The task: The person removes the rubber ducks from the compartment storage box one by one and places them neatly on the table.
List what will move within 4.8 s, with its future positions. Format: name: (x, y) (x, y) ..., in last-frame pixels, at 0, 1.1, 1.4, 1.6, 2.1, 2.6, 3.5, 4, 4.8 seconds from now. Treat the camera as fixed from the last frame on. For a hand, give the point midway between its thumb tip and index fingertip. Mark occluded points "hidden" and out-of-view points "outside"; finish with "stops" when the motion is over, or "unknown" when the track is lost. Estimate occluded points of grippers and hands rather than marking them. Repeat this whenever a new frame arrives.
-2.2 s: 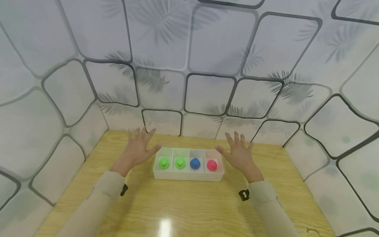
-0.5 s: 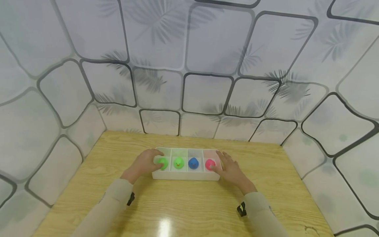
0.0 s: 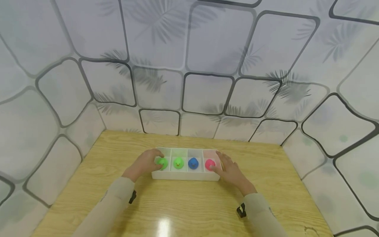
green rubber duck: (163, 163) (163, 162) (162, 156) (159, 152) (149, 150) (143, 152) (141, 157) stops
left hand: (163, 162) (163, 161) (162, 157) (160, 152) (150, 147) (143, 150) (142, 156) stops

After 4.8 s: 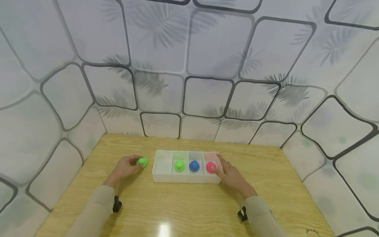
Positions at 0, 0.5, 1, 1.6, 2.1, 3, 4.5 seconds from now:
left hand: (143, 162) (143, 162) (143, 153) (154, 149) (162, 150) (175, 154) (181, 165)

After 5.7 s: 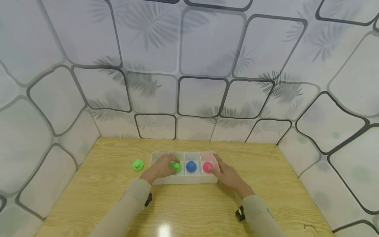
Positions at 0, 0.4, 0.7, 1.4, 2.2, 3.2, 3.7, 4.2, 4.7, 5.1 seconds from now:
green rubber duck: (176, 167) (177, 167) (177, 166) (173, 157) (157, 151) (137, 153) (131, 156) (126, 159) (125, 162) (125, 164)
left hand: (178, 167) (178, 168) (178, 166) (175, 157) (158, 149) (138, 152) (132, 154) (126, 158) (124, 161) (125, 163)

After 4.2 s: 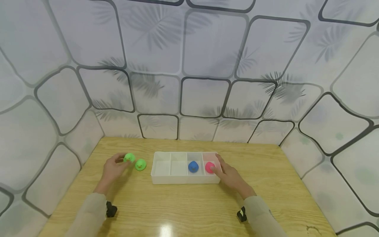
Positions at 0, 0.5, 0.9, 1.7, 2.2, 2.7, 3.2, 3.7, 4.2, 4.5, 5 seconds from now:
left hand: (129, 157) (127, 161) (128, 163) (127, 164) (127, 163) (130, 154) (143, 150) (157, 150) (168, 151) (173, 152) (182, 155)

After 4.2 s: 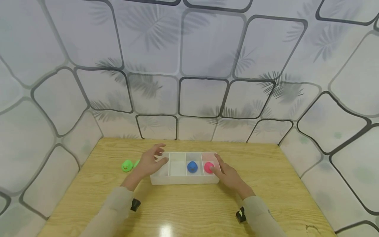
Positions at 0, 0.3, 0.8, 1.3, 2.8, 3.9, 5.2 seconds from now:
blue rubber duck: (192, 167) (192, 167) (192, 167) (192, 167) (192, 167) (193, 168) (193, 159)
left hand: (166, 151) (172, 152) (180, 155) (188, 159) (194, 166) (194, 168) (195, 160)

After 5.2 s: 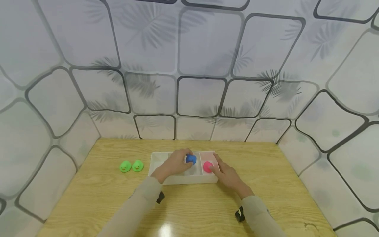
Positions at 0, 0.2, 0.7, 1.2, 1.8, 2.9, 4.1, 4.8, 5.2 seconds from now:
blue rubber duck: (191, 159) (188, 157) (177, 153) (169, 152) (158, 150) (130, 152) (114, 163) stops
left hand: (193, 160) (191, 158) (180, 152) (171, 150) (160, 149) (132, 150) (114, 161) (114, 164) (113, 165)

